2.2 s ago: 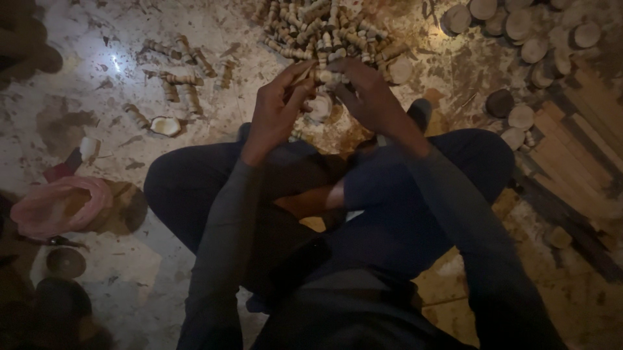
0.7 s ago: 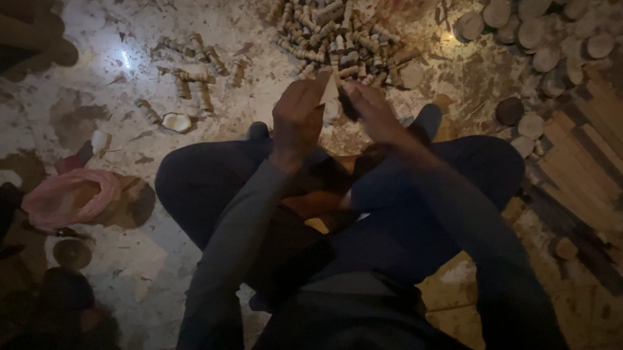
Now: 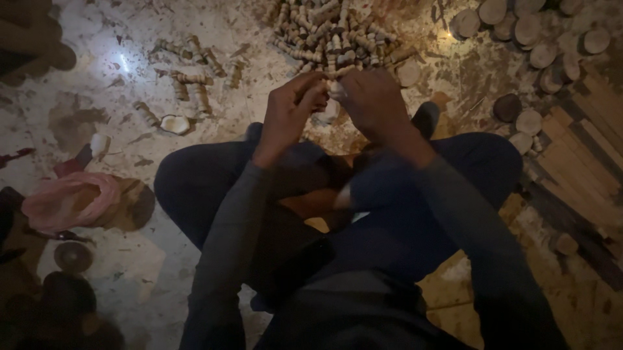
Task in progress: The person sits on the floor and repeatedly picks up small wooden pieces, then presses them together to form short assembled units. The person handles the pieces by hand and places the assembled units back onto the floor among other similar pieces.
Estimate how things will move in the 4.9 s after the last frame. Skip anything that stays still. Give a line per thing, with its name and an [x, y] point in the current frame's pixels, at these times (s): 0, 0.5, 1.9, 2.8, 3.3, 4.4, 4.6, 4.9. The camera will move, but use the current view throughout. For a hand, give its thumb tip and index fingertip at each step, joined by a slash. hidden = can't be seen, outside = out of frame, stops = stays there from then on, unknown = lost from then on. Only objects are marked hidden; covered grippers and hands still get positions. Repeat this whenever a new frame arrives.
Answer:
folded piece of brown sandpaper: [312, 89] [320, 92] [310, 88] [315, 95] [305, 81] [314, 81] [325, 89] [330, 95]
left hand: [320, 86]/[323, 73] [326, 97]/[331, 76] [325, 93]/[328, 75] [312, 95]/[318, 76] [311, 83]/[318, 64] [303, 91]/[313, 68] [310, 97]/[326, 72] [316, 102]/[330, 75]
right hand: [338, 98]/[346, 91] [342, 94]/[337, 98] [340, 100]/[348, 88] [335, 94]/[328, 93] [333, 95]/[329, 84] [333, 99]/[335, 81] [339, 93]/[342, 80] [342, 93]/[343, 92]

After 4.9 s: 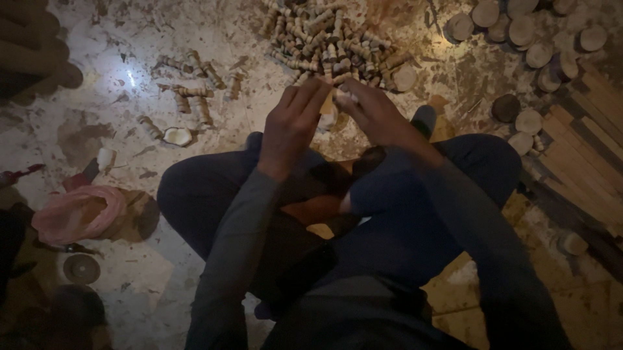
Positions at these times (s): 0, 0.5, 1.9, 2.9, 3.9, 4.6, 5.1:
small turned wooden spindle: [340, 94] [332, 88] [336, 79] [333, 86] [331, 97] stops
folded piece of brown sandpaper: [326, 101] [313, 100] [319, 90] [307, 82] [309, 87] [313, 89] [313, 90]
left hand: [313, 109]/[325, 83] [317, 104]/[318, 81] [306, 97]/[320, 75] [304, 83]/[298, 77] [310, 87]/[299, 88] [313, 94]/[312, 81] [315, 95]/[313, 84]
right hand: [338, 99]/[340, 98] [336, 98]/[340, 82] [341, 88]/[338, 69] [336, 93]/[340, 77] [332, 101]/[342, 90] stops

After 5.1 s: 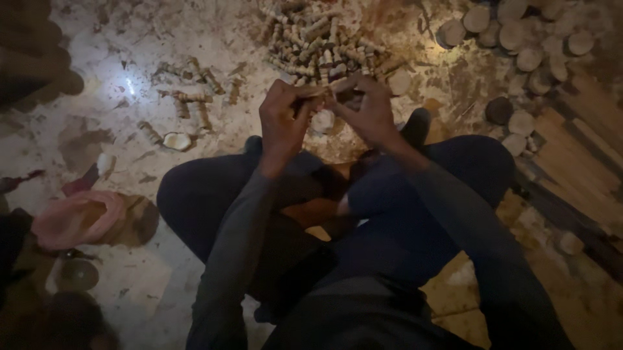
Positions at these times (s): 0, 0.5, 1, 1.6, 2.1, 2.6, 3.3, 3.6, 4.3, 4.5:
folded piece of brown sandpaper: [311, 93] [317, 96] [320, 101] [313, 96] [290, 81] [309, 100] [306, 101] [305, 100] stops
left hand: [313, 98]/[311, 87] [314, 101]/[316, 90] [314, 103]/[320, 90] [316, 101]/[316, 91] [292, 86]/[288, 71] [317, 98]/[315, 88] [319, 101]/[316, 95] [318, 98]/[316, 93] [319, 99]/[315, 93] [314, 96]/[314, 95]
right hand: [327, 102]/[335, 92] [331, 99]/[336, 88] [330, 100]/[331, 90] [330, 103]/[334, 93] [330, 104]/[335, 90] [331, 102]/[334, 87] [328, 110]/[330, 95] [332, 103]/[328, 92] [326, 106]/[326, 99] [328, 115]/[327, 103]

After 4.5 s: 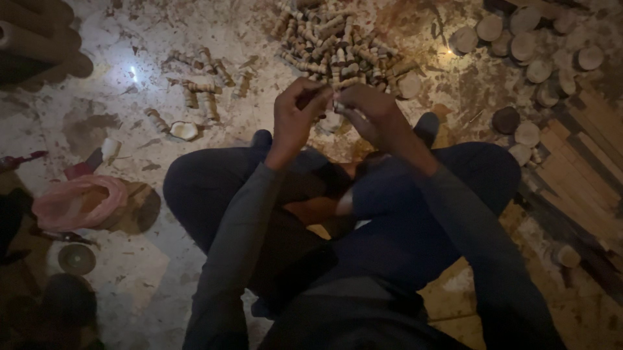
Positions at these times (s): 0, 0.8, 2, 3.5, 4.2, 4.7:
left hand: [327, 93]/[327, 92] [328, 94]/[327, 90] [325, 91]/[327, 91] [316, 85]/[319, 76] [326, 91]/[326, 90] [318, 85]/[318, 84]
right hand: [339, 112]/[339, 101] [339, 106]/[343, 91] [343, 106]/[347, 97] [340, 101]/[344, 83] [339, 101]/[343, 88] [338, 107]/[341, 92]

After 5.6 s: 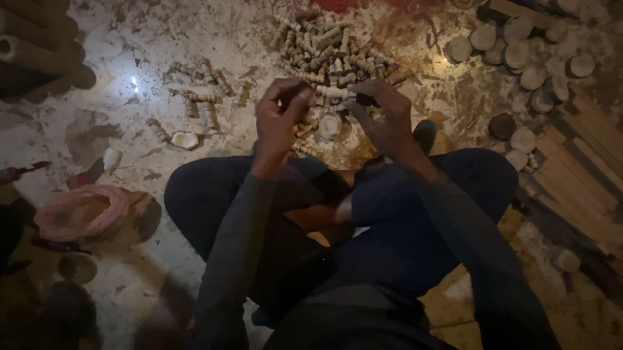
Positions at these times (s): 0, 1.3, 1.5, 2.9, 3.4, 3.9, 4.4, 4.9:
small turned wooden spindle: [333, 93] [331, 107] [325, 110] [337, 104] [332, 106] [335, 105] [328, 100] [332, 102]
folded piece of brown sandpaper: [297, 94] [308, 100] [300, 96] [312, 99] [303, 97] [308, 103] [278, 89] [302, 98]
left hand: [304, 89]/[306, 87] [318, 98]/[318, 101] [308, 95]/[308, 93] [322, 103]/[322, 101] [312, 98]/[312, 95] [318, 100]/[317, 100] [287, 84]/[287, 84] [314, 97]/[315, 93]
right hand: [346, 104]/[351, 88] [337, 116]/[337, 106] [332, 122]/[331, 108] [340, 111]/[336, 98] [334, 116]/[335, 100] [336, 112]/[333, 102] [336, 110]/[335, 93] [333, 113]/[333, 94]

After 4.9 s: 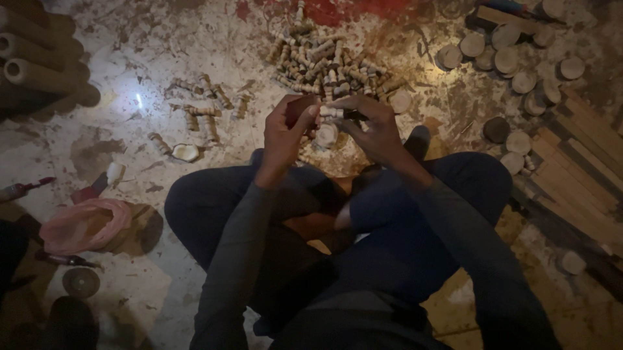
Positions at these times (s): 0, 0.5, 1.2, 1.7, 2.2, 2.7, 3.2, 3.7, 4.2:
folded piece of brown sandpaper: [302, 109] [308, 117] [302, 112] [314, 122] [306, 117] [308, 114] [304, 112] [307, 114] [310, 115]
left hand: [313, 107]/[315, 103] [322, 115]/[324, 110] [311, 107]/[312, 105] [325, 121]/[327, 120] [315, 116]/[319, 111] [317, 114]/[324, 118] [310, 113]/[315, 120] [313, 116]/[323, 116] [318, 116]/[326, 116]
right hand: [332, 122]/[331, 104] [332, 125]/[333, 104] [328, 129]/[334, 113] [335, 127]/[333, 111] [336, 127]/[331, 111] [330, 128]/[329, 114] [330, 126]/[334, 115] stops

